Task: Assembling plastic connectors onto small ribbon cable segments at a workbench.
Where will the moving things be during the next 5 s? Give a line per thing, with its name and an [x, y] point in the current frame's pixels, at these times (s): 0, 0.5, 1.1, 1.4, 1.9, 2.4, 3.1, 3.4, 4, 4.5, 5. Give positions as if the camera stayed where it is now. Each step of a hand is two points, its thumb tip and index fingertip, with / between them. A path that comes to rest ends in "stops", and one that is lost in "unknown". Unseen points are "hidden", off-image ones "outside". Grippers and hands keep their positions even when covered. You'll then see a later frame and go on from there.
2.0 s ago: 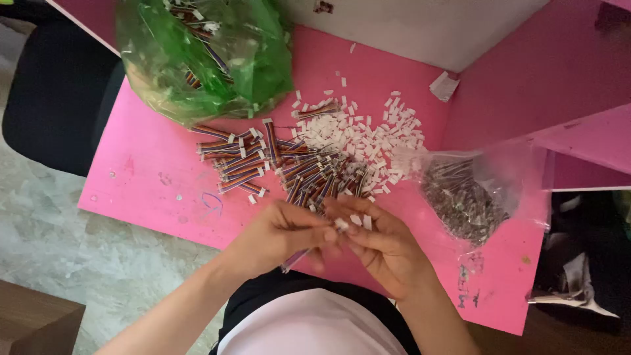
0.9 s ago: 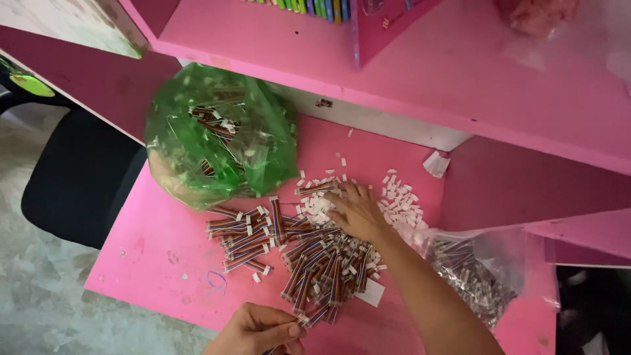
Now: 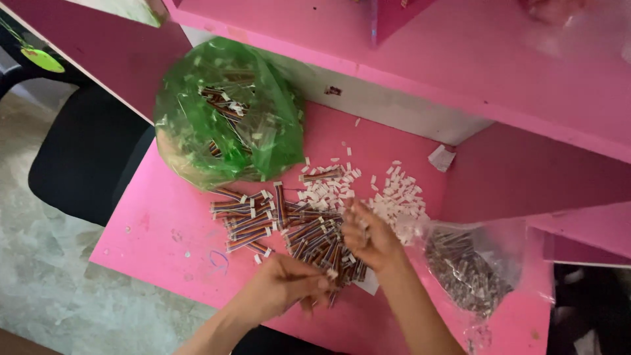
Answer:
multicolored ribbon cable segment: [308, 291] [301, 310] [298, 316] [296, 313] [299, 302] [299, 300] [306, 296] [304, 293] [312, 279] [314, 274] [314, 273]
handful of white plastic connectors: [363, 230] [358, 311] [375, 310] [377, 317] [379, 305] [376, 301] [375, 302] [373, 301] [369, 288] [372, 291] [368, 283]
left hand: [323, 283]/[328, 291] [324, 298]/[331, 305] [326, 309]/[330, 315] [322, 307]/[322, 315] [324, 303]/[323, 310] [326, 297]/[326, 306] [329, 297]/[326, 302] [327, 297]/[321, 299] [329, 289]/[324, 298] [325, 276]/[320, 282] [327, 277]/[322, 288]
right hand: [359, 204]/[350, 206] [338, 285]/[331, 281] [349, 301]/[334, 291] [353, 301]/[335, 291] [350, 295]/[337, 284] [351, 294]/[339, 283] [352, 291]/[340, 280] [349, 290]/[338, 281] [343, 284]/[339, 275] [349, 284]/[342, 274] [344, 282]/[339, 274]

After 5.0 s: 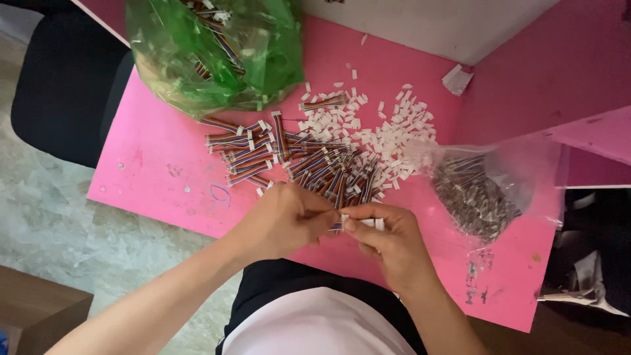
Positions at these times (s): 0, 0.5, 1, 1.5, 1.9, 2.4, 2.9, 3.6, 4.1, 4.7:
multicolored ribbon cable segment: [314, 215] [311, 215] [305, 210] [259, 161] stops
multicolored ribbon cable segment: hidden hidden hidden hidden [338, 194] [343, 187] [338, 225] [332, 228] [324, 230] [325, 244]
handful of white plastic connectors: [375, 225] [370, 222] [361, 216] [387, 222] [371, 233] [372, 226] [381, 229] [380, 226] [377, 234] [377, 239]
left hand: [330, 219]/[324, 231] [329, 222]/[327, 226] [320, 217]/[319, 224] [338, 224]/[322, 215] [344, 210]/[337, 213] [345, 187]/[355, 190] [353, 216]/[358, 222] [351, 210]/[358, 220] [344, 213]/[351, 223] [345, 236]/[351, 245]
right hand: [349, 225]/[343, 216] [345, 222]/[341, 214] [340, 215]/[336, 206] [381, 193]/[369, 193] [349, 225]/[342, 225] [354, 216]/[349, 215] [363, 197]/[351, 199] [359, 197]/[349, 199] [357, 206]/[344, 202] [367, 218]/[356, 208]

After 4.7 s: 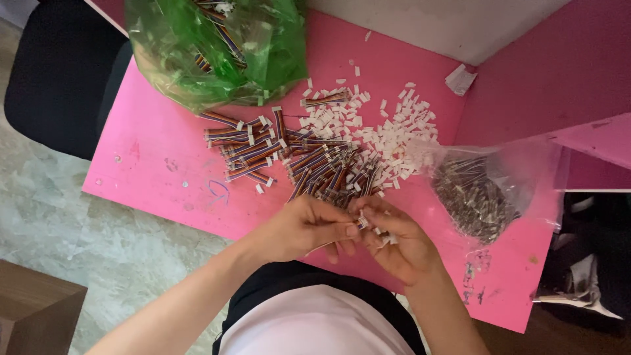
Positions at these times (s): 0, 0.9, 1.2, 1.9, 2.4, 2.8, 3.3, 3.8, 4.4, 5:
multicolored ribbon cable segment: [329, 238] [315, 236] [313, 237] [311, 227] [320, 216] [321, 211] [271, 159] hidden hidden hidden
multicolored ribbon cable segment: hidden hidden hidden hidden hidden hidden hidden hidden [326, 203] [322, 222]
handful of white plastic connectors: [382, 234] [393, 237] [393, 237] [386, 219] [380, 226] [382, 220] [382, 213] [373, 230] [359, 234] [377, 223]
left hand: [350, 230]/[356, 240] [343, 234]/[340, 246] [342, 234]/[339, 244] [337, 224]/[331, 235] [335, 223]/[328, 228] [335, 224]/[331, 227] [279, 174]/[286, 164] [314, 213]/[293, 215] [327, 191]/[340, 192] [337, 205]/[346, 213]
right hand: [372, 213]/[360, 203] [369, 227]/[358, 220] [367, 226]/[358, 218] [357, 221]/[352, 213] [349, 223]/[347, 215] [351, 221]/[349, 211] [359, 209]/[357, 204] [361, 203]/[349, 210] [330, 232]/[324, 232] [373, 196]/[350, 191]

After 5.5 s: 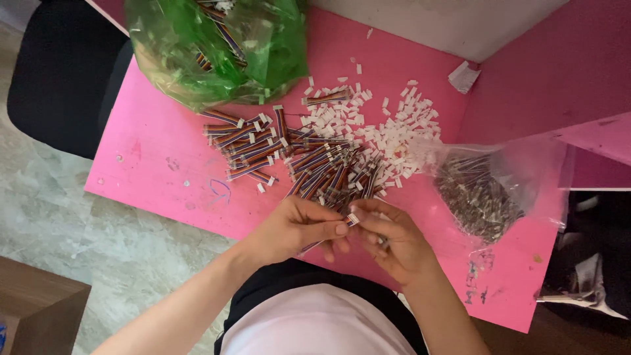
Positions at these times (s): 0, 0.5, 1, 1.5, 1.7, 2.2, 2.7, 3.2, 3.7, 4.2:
multicolored ribbon cable segment: [322, 238] [310, 237] [307, 232] [312, 233] [311, 231] [319, 219] [318, 216] hidden hidden hidden
multicolored ribbon cable segment: hidden hidden hidden hidden hidden hidden hidden hidden [334, 191] [333, 219]
handful of white plastic connectors: [382, 235] [389, 247] [388, 239] [388, 239] [387, 229] [380, 230] [376, 225] [378, 221] [359, 244] [385, 234]
left hand: [340, 227]/[348, 232] [336, 233]/[337, 243] [335, 228]/[335, 239] [338, 235]/[337, 244] [339, 228]/[337, 237] [340, 226]/[330, 234] [331, 222]/[328, 229] [290, 182]/[280, 175] [325, 190]/[338, 194] [339, 211]/[348, 220]
right hand: [359, 213]/[349, 207] [366, 227]/[353, 222] [364, 228]/[349, 220] [365, 228]/[351, 220] [362, 229]/[350, 218] [349, 224]/[346, 217] [346, 219]/[343, 212] [373, 197]/[360, 205] [336, 217]/[330, 223] [362, 206]/[347, 211]

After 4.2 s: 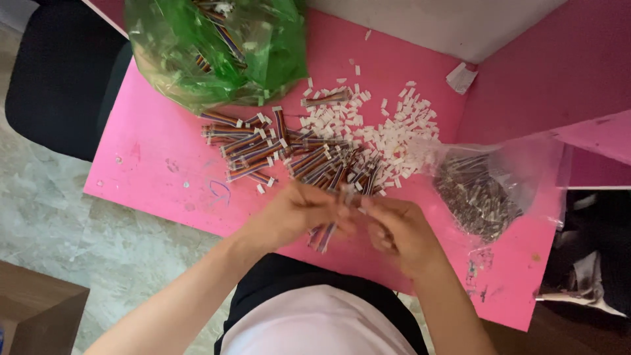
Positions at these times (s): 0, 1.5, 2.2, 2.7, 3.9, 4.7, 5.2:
multicolored ribbon cable segment: [333, 221] [323, 223] [322, 244] [321, 248] [312, 237] [319, 220] [316, 219]
handful of white plastic connectors: [385, 236] [380, 225] [384, 245] [378, 237] [385, 244] [380, 225] [374, 226]
left hand: [339, 213]/[348, 222] [336, 206]/[344, 210] [339, 231]/[346, 238] [344, 241]/[347, 251] [335, 236]/[330, 246] [331, 231]/[337, 232] [326, 230]/[329, 233]
right hand: [361, 208]/[347, 213] [382, 205]/[357, 190] [369, 222]/[352, 217] [363, 232]/[346, 208] [363, 235]/[349, 220] [350, 226]/[345, 215] [346, 228]/[342, 219]

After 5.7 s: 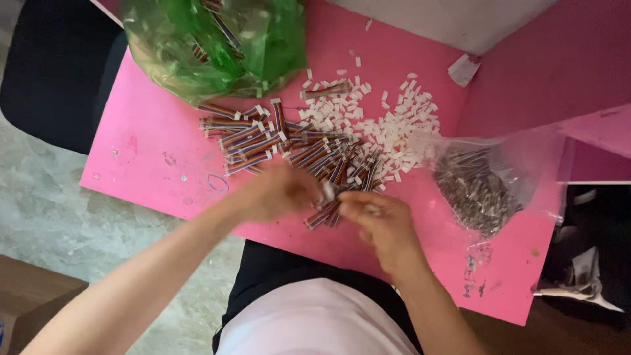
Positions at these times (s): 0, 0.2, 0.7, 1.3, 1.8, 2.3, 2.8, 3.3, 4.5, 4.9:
multicolored ribbon cable segment: [301, 192] [248, 124] [254, 118] stops
multicolored ribbon cable segment: hidden hidden [328, 187] [327, 196] [322, 219] [318, 240] [315, 235] [307, 231] [319, 212] [317, 204]
handful of white plastic connectors: [373, 210] [403, 220] [353, 235] [361, 223] [374, 221] [369, 236] [371, 241] [377, 239] [373, 221] [370, 212]
left hand: [308, 203]/[316, 195] [274, 139]/[273, 130] [317, 206]/[320, 207] [323, 175]/[339, 177] [338, 201]/[347, 210] [339, 231]/[348, 238] [336, 224]/[349, 228] [332, 226]/[332, 239] [337, 218]/[328, 225] [325, 218]/[319, 219]
right hand: [350, 207]/[346, 201] [398, 182]/[381, 191] [343, 211]/[333, 216] [333, 223]/[334, 224] [365, 190]/[347, 186] [356, 212]/[340, 210] [359, 222]/[341, 211] [364, 225]/[352, 215] [348, 222]/[345, 211] [343, 215]/[340, 206]

